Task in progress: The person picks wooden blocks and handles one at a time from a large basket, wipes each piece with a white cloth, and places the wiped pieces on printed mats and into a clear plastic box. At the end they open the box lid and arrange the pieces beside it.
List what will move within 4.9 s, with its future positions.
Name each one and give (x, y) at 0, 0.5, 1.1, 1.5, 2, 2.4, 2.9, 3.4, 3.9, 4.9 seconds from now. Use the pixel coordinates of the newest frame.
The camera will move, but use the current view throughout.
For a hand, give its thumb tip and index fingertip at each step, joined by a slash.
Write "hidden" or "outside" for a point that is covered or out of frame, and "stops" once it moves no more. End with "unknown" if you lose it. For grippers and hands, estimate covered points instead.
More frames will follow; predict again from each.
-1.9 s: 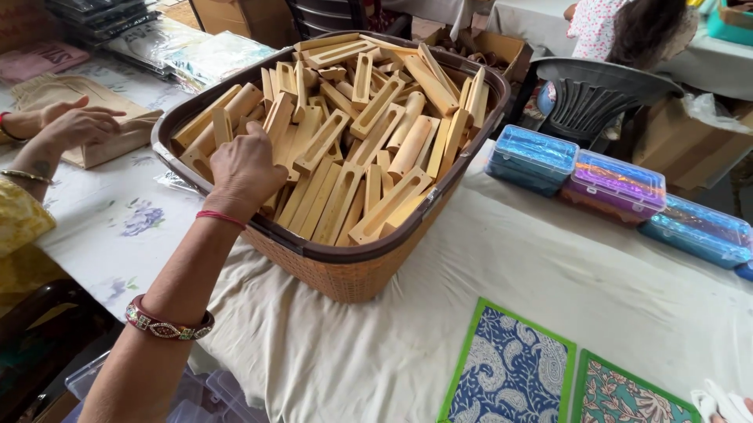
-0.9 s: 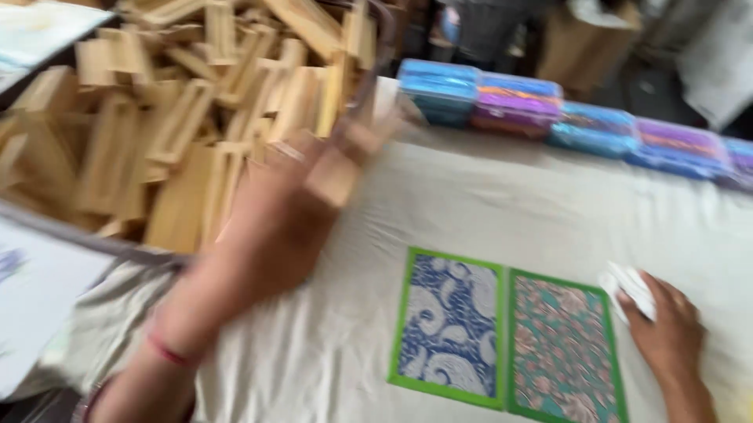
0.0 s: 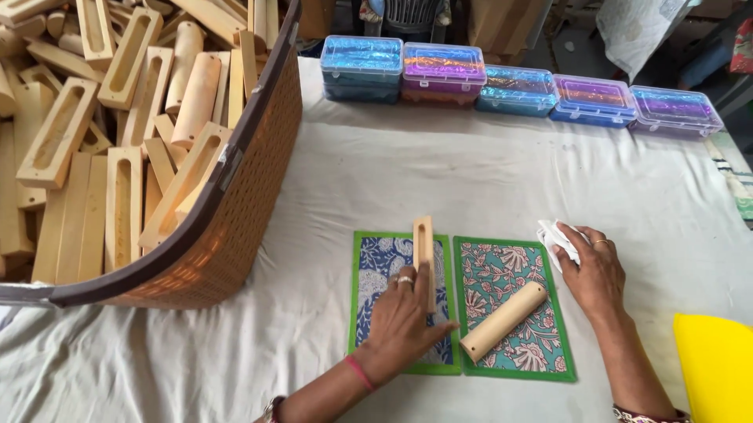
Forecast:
slotted wooden block: (424, 264) (430, 264) (434, 259) (432, 261) (432, 269) (439, 262) (435, 263) (432, 265) (423, 268) (438, 257)
white wiping cloth: (558, 241) (470, 243) (433, 282) (448, 259) (458, 272) (427, 297) (423, 300) (455, 284) (443, 296) (477, 259)
left hand: (449, 322)/(417, 260) (419, 307)/(401, 253) (410, 303)/(407, 279) (412, 306)/(404, 268) (409, 306)/(405, 268) (413, 307)/(401, 252) (407, 303)/(402, 280) (406, 300)/(402, 283) (423, 312)/(405, 299) (408, 281)/(411, 274)
right hand: (555, 250)/(562, 225) (491, 242)/(473, 221) (441, 270)/(439, 263) (446, 263)/(448, 249) (460, 253)/(459, 236) (429, 294)/(421, 280) (427, 293)/(427, 280) (457, 263)/(456, 248) (444, 273)/(440, 255) (473, 246)/(475, 223)

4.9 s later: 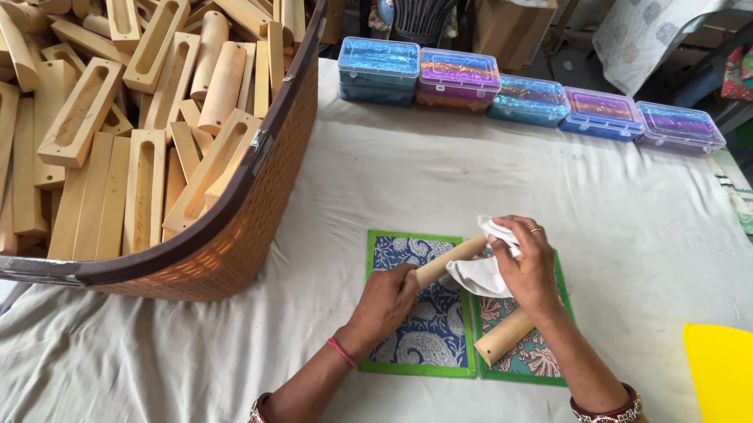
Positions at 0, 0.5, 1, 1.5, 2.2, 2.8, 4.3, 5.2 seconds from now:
slotted wooden block: (449, 260) (442, 260) (440, 265) (438, 278) (432, 265) (435, 275) (437, 270) (444, 269)
white wiping cloth: (486, 264) (428, 295) (439, 282) (464, 278) (456, 250) (444, 273) (465, 271) (460, 271)
left hand: (420, 282)/(421, 276) (419, 296)/(414, 279) (421, 300)/(417, 273) (422, 305)/(424, 273) (409, 280)/(413, 263) (416, 291)/(422, 257) (428, 293)/(422, 264) (425, 298)/(425, 265)
right hand: (482, 251)/(484, 229) (437, 293)/(419, 261) (448, 287)/(438, 253) (477, 268)/(464, 248) (458, 279)/(447, 242) (449, 289)/(440, 257) (466, 277)/(456, 245) (455, 283)/(452, 271)

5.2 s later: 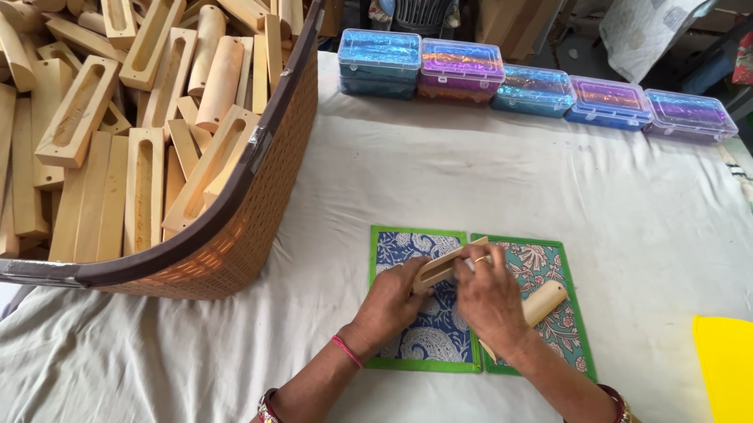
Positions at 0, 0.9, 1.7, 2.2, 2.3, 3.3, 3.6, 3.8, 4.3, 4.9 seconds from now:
slotted wooden block: (449, 263) (451, 263) (422, 241) (411, 249) stops
slotted wooden block: (526, 317) (526, 317) (526, 317) (529, 320) (504, 305) (451, 264) (445, 270) (455, 263) (441, 262) (451, 268)
white wiping cloth: (466, 266) (461, 286) (592, 271) (604, 282) (580, 276) (425, 293) (476, 257) (445, 273) (469, 262) (485, 267)
left hand: (430, 293)/(430, 260) (431, 292)/(425, 262) (397, 240)/(395, 247) (501, 342)/(493, 325) (476, 318)/(473, 305) (419, 306)/(415, 255) (432, 303)/(423, 267) (431, 297)/(422, 278) (433, 297)/(422, 259) (437, 307)/(427, 276)
right hand: (461, 278)/(458, 266) (479, 269)/(478, 248) (613, 245)/(592, 218) (620, 249)/(598, 222) (592, 246)/(571, 219) (434, 309)/(419, 269) (471, 271)/(469, 235) (450, 296)/(440, 255) (471, 270)/(462, 251) (478, 270)/(468, 254)

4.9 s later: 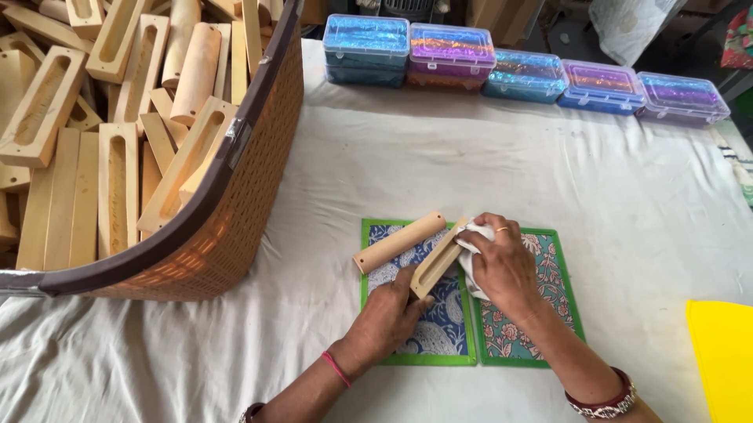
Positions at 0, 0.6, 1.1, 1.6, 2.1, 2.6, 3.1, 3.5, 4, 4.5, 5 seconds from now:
slotted wooden block: (441, 258) (444, 250) (439, 261) (442, 258) (437, 263) (437, 261) (443, 257) (441, 247) (438, 273) (411, 255) (439, 295)
white wiping cloth: (475, 256) (443, 292) (473, 267) (442, 293) (470, 279) (454, 287) (477, 273) (424, 269) (465, 277) (411, 293) (462, 295)
left hand: (428, 298)/(416, 267) (427, 300)/(417, 269) (428, 303)/(416, 274) (430, 307)/(421, 277) (432, 304)/(416, 288) (426, 305)/(417, 257) (412, 274)/(412, 269) (407, 263)/(417, 284) (422, 287)/(432, 289) (374, 252)/(412, 264) (426, 279)/(437, 300)
right hand: (468, 259)/(457, 244) (447, 292)/(431, 278) (473, 255)/(462, 242) (445, 296)/(432, 284) (469, 259)/(465, 230) (451, 275)/(448, 258) (481, 247)/(473, 222) (430, 295)/(412, 252) (462, 256)/(460, 218) (421, 322)/(400, 293) (470, 261)/(465, 227)

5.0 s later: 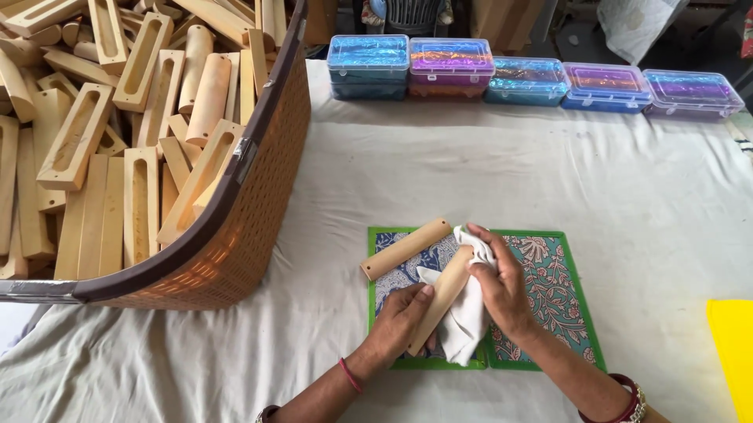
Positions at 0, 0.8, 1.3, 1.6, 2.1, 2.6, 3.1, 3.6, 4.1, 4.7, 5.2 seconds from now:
slotted wooden block: (406, 249) (406, 249) (406, 249) (406, 249) (406, 249) (406, 249) (406, 249) (401, 236) (426, 265) (428, 263) (427, 275)
slotted wooden block: (440, 300) (399, 267) (411, 285) (423, 292) (423, 302) (375, 258) (309, 257) stops
white wiping cloth: (467, 300) (427, 332) (435, 334) (446, 325) (446, 330) (441, 322) (500, 266) (510, 256) (455, 243) (417, 288) (463, 236)
left hand: (429, 284)/(442, 305) (384, 258)/(403, 253) (420, 276)/(420, 255) (426, 282)/(427, 250) (428, 284)/(433, 258) (373, 249)/(369, 227) (380, 266)/(359, 229) (386, 266)/(368, 246) (401, 277)/(413, 276) (401, 269)/(416, 293) (396, 264)/(416, 273)
right hand: (474, 265)/(468, 232) (431, 340)/(415, 317) (444, 313)/(427, 283) (457, 295)/(442, 256) (454, 294)/(443, 267) (459, 296)/(448, 284) (486, 275)/(502, 228) (509, 250)/(511, 225) (462, 264)/(458, 240) (431, 312)/(414, 298) (471, 262)/(462, 234)

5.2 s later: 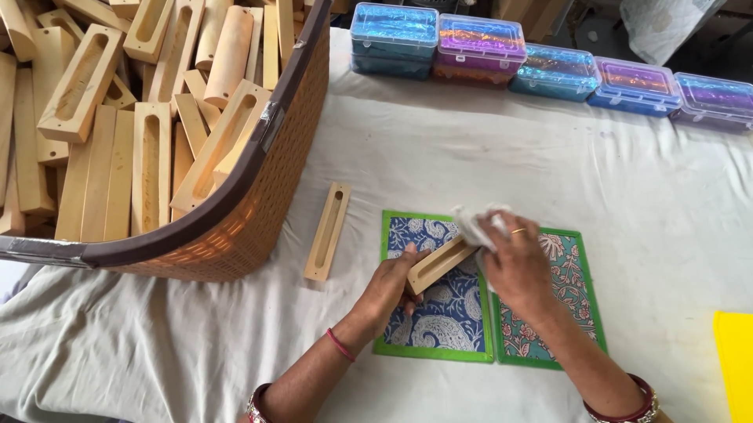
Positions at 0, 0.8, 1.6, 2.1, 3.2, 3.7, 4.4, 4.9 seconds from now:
slotted wooden block: (442, 262) (454, 251) (442, 264) (447, 261) (440, 271) (446, 257) (459, 248) (460, 260)
white wiping cloth: (480, 227) (433, 280) (475, 236) (482, 236) (447, 257) (496, 261) (441, 263) (510, 235)
left hand: (412, 248)/(429, 260) (415, 246)/(433, 261) (410, 249)/(429, 263) (423, 273)/(432, 260) (430, 296)/(423, 235) (433, 275)/(425, 246) (422, 293)/(427, 239) (436, 295)/(431, 256)
right hand: (486, 253)/(480, 224) (446, 303)/(428, 275) (465, 263)/(463, 234) (478, 267)/(472, 245) (451, 271)/(453, 252) (480, 266)/(482, 247) (451, 281)/(434, 276) (510, 249)/(501, 233)

